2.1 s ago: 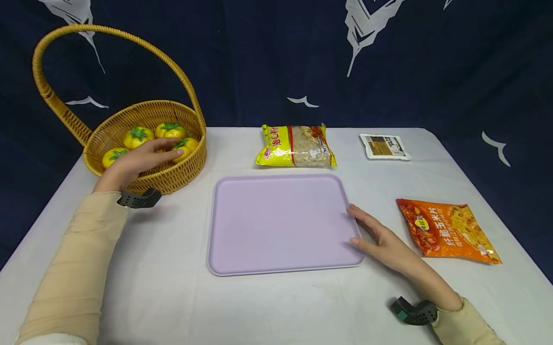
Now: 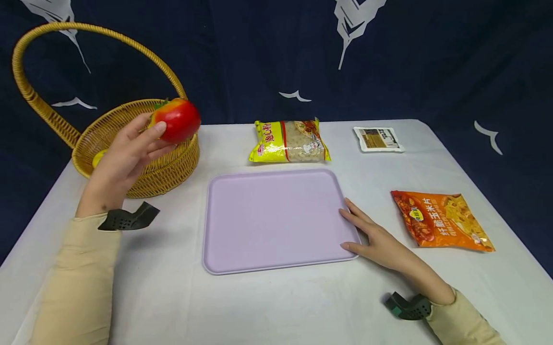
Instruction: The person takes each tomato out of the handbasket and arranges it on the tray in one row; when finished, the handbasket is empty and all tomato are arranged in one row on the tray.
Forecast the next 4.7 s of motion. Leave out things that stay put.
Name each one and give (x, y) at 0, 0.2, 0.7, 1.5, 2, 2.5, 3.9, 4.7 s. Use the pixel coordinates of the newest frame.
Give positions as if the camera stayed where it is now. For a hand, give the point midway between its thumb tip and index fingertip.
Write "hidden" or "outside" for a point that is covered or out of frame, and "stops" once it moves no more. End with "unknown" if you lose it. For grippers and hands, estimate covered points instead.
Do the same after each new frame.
yellow-red tomato: (177, 121) (229, 134) (311, 169) (323, 175) stops
yellow-red tomato: (160, 134) (160, 134) (160, 134) (160, 134) (160, 134) (160, 134) (160, 134) (172, 140)
left hand: (175, 119) (229, 133) (315, 166) (329, 174) (328, 169) (254, 133) (160, 113) (176, 135)

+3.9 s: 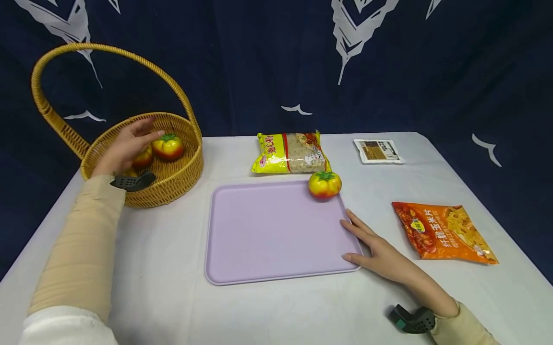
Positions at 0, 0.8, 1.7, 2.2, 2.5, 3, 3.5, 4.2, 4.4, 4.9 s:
yellow-red tomato: (168, 148) (179, 150) (181, 152) (175, 146) (171, 145) (222, 157) (278, 186) (291, 188) stops
left hand: (166, 125) (182, 145) (186, 151) (177, 144) (173, 144) (225, 160) (282, 187) (295, 186) (298, 187) (292, 188)

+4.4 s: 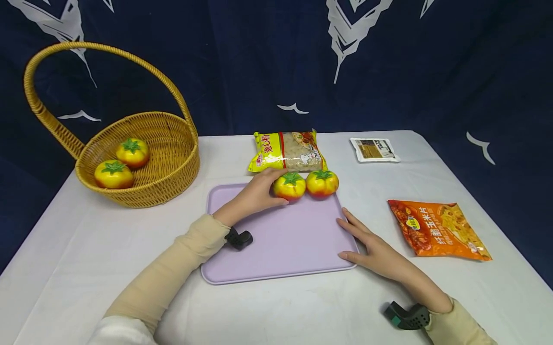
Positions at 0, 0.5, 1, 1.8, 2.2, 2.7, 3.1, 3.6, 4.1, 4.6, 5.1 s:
yellow-red tomato: (132, 153) (132, 153) (132, 153) (132, 153) (132, 153) (138, 154) (142, 155) (133, 144) (153, 136) (213, 162) (248, 187)
left hand: (294, 186) (288, 187) (198, 146) (126, 125) (133, 133) (144, 146) (143, 148) (135, 136) (157, 132) (221, 159) (256, 186)

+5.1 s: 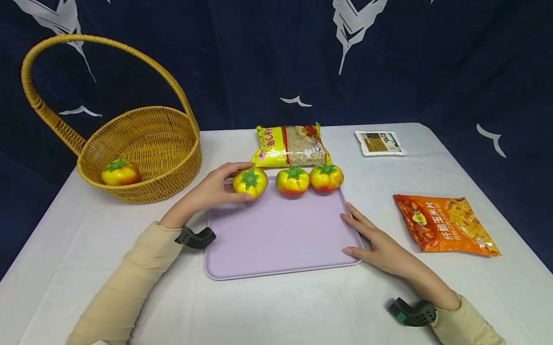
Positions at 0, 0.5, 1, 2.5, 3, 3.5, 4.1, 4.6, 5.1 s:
yellow-red tomato: (121, 173) (121, 173) (121, 173) (121, 173) (121, 173) (122, 173) (128, 169) (133, 165) (132, 165)
left hand: (259, 182) (264, 185) (265, 182) (110, 147) (124, 155) (133, 162) (142, 157) (145, 156) (147, 160)

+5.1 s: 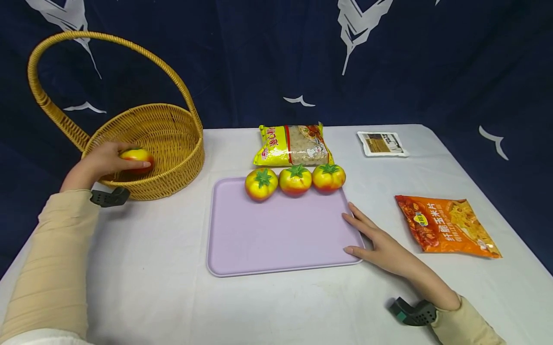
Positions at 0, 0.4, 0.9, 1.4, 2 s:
yellow-red tomato: (137, 162) (136, 151) (178, 155) (223, 185) (228, 187)
left hand: (150, 157) (148, 142) (188, 149) (235, 182) (241, 185)

